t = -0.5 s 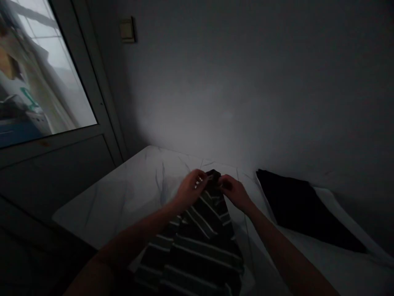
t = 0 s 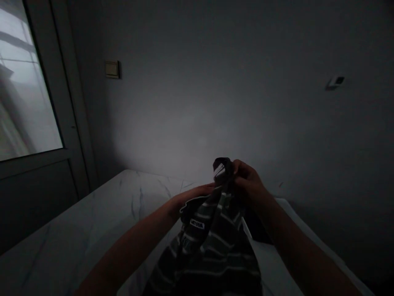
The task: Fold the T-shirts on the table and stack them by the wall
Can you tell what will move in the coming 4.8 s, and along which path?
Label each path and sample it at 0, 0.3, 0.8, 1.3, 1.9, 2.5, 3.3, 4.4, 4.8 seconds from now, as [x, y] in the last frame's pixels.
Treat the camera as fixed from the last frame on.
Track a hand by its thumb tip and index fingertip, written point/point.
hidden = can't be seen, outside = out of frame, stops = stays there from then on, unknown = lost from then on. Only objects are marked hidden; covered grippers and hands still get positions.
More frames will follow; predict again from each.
striped T-shirt: [209, 243] [230, 223] [235, 213] [208, 173] [203, 148] [205, 161] [198, 233] [182, 238] [182, 238]
left hand: [218, 187]/[223, 194] [200, 183]/[201, 173] [206, 209]/[208, 187] [188, 120]/[187, 121] [188, 104]/[185, 104] [179, 110]/[179, 113] [161, 152]/[158, 146] [186, 196]/[186, 188] [174, 217]/[182, 210]
right hand: [227, 180]/[235, 175] [263, 161]/[270, 159] [236, 153]/[231, 153] [250, 130]/[250, 128] [258, 121]/[251, 120] [246, 122]/[250, 128] [249, 171]/[251, 175] [190, 199]/[191, 190] [192, 228]/[186, 211]

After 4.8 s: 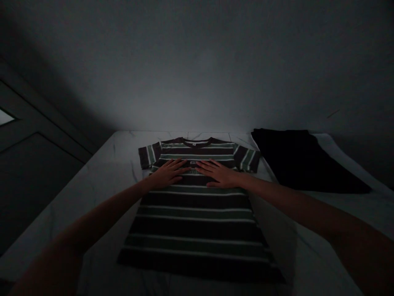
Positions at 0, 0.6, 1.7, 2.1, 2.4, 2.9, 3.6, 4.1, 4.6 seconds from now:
left hand: [182, 178]/[190, 168] [143, 238]/[158, 226] [257, 203]/[244, 179] [269, 219]/[251, 189] [208, 168]/[206, 164] [169, 149]/[165, 143] [190, 168]/[189, 157] [153, 259]/[164, 245] [155, 233]/[153, 210]
right hand: [205, 187]/[195, 170] outside/[230, 291] [251, 169]/[252, 161] [253, 163]/[248, 159] [233, 158]/[241, 152] [207, 152]/[210, 144] [195, 164]/[200, 154] outside/[208, 280] [241, 278]/[223, 264]

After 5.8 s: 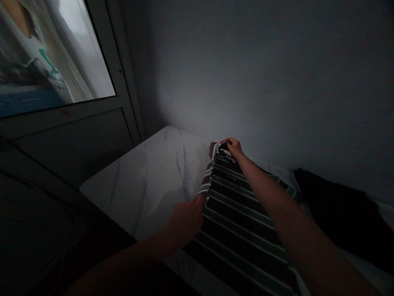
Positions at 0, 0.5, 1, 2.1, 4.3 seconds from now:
striped T-shirt: [237, 210] [246, 220] [241, 216] [251, 218] [236, 211]
left hand: [197, 213]/[204, 205] [213, 229]/[218, 221] [225, 161]/[227, 157] [232, 166]/[229, 157] [225, 163]/[225, 155]
right hand: [224, 144]/[220, 143] [242, 163]/[236, 160] [235, 160]/[233, 157] [218, 261]/[207, 241] outside/[237, 273]

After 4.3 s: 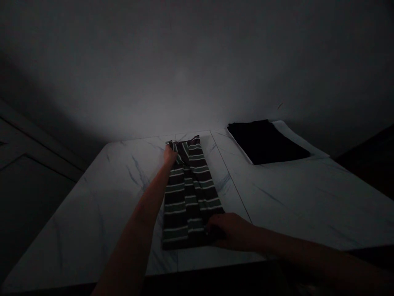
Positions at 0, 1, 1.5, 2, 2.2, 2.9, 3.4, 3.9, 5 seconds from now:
striped T-shirt: [190, 189] [193, 188] [193, 188] [193, 188] [191, 188] [184, 178] [183, 169] [184, 172] [179, 167]
left hand: [175, 153]/[172, 146] [192, 154]/[191, 146] [194, 190]/[198, 177] [171, 241]/[189, 228] [172, 236]/[186, 229] [162, 178]/[162, 171] [160, 153]/[160, 150] [177, 160]/[174, 151] [174, 171]/[165, 159]
right hand: [218, 247]/[209, 235] [192, 146]/[195, 139] [201, 214]/[195, 196] [215, 249]/[200, 221] [215, 239]/[200, 221] [207, 164]/[201, 158] [191, 145]/[193, 145] [181, 158]/[179, 150] [192, 164]/[194, 154]

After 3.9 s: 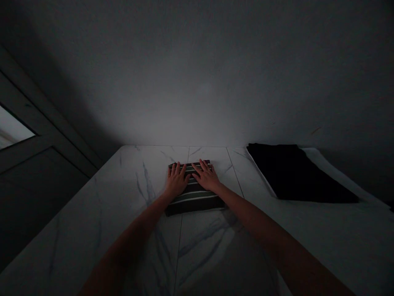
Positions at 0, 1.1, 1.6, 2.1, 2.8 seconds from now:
striped T-shirt: [194, 189] [190, 184] [270, 153] [290, 169] [294, 167]
left hand: [189, 175]/[186, 164] [184, 189]/[176, 173] unknown
right hand: [193, 173]/[192, 163] [204, 183]/[207, 172] [296, 150]/[297, 137] [318, 168]/[317, 164] [299, 173]/[292, 163]

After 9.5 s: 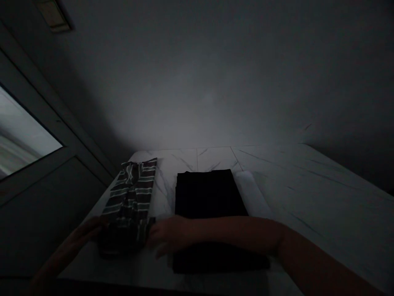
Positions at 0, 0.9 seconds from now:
striped T-shirt: [129, 206] [129, 219]
right hand: [156, 252]/[149, 244] [223, 164]/[220, 162]

